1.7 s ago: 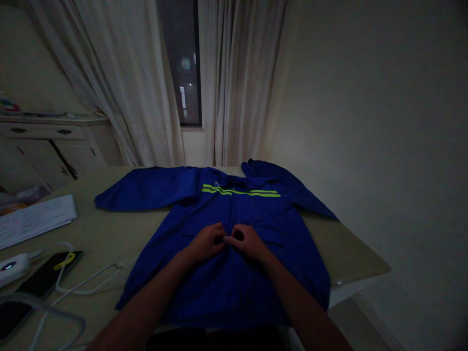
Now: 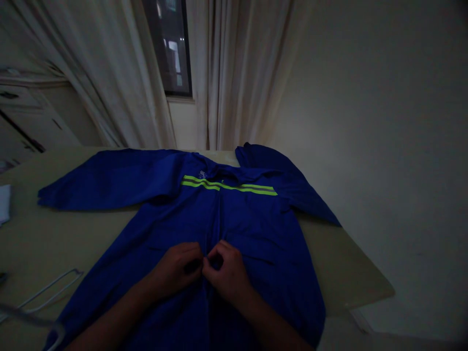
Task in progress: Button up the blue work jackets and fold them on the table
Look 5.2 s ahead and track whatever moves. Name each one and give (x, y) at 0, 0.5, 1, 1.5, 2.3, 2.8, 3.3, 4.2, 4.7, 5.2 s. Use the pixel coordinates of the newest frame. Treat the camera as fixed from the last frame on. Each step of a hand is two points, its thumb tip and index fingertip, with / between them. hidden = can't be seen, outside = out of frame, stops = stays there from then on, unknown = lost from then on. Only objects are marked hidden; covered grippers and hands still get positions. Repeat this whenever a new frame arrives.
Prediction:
left hand: (200, 263)/(197, 269) (200, 262)/(201, 266) (201, 259)/(200, 260) (202, 258)/(202, 259) (203, 254)/(204, 256) (201, 254)/(203, 256) (202, 254)/(204, 257) (202, 259)/(204, 259) (201, 255)/(203, 254) (206, 256)/(206, 249)
right hand: (203, 262)/(208, 264) (210, 258)/(212, 261) (209, 252)/(213, 257) (205, 262)/(211, 256) (207, 258)/(212, 253) (207, 256)/(211, 252) stops

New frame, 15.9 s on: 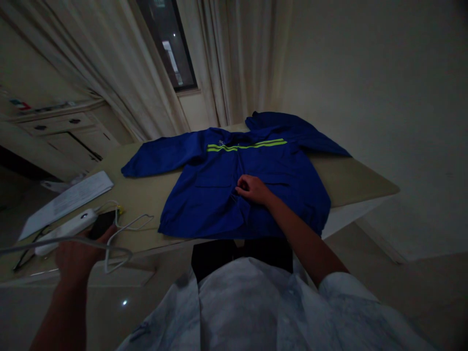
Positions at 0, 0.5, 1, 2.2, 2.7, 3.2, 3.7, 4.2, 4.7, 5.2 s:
right hand: (237, 190)/(239, 187) (236, 190)/(237, 186) (236, 189)/(237, 187) (239, 190)/(239, 189) (241, 179)/(241, 179) (248, 170)/(249, 174) (253, 166)/(255, 171) (241, 178)/(243, 177) (244, 180)/(245, 179) (244, 181)/(244, 180)

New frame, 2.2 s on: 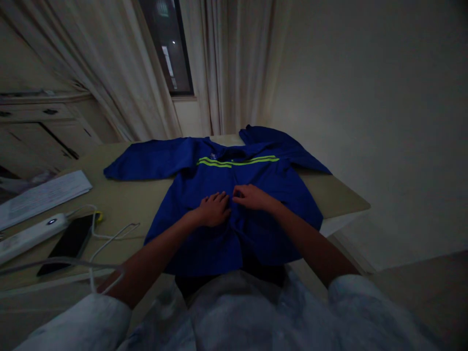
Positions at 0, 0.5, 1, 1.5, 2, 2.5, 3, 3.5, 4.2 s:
left hand: (228, 205)/(228, 197) (229, 193)/(234, 188) (235, 197)/(237, 194) (235, 197)/(235, 183) (231, 188)/(232, 191) (232, 192)/(235, 191) stops
right hand: (232, 200)/(232, 199) (234, 189)/(234, 189) (242, 181)/(242, 185) (247, 178)/(248, 182) (234, 188)/(236, 187) (237, 191)/(238, 189) stops

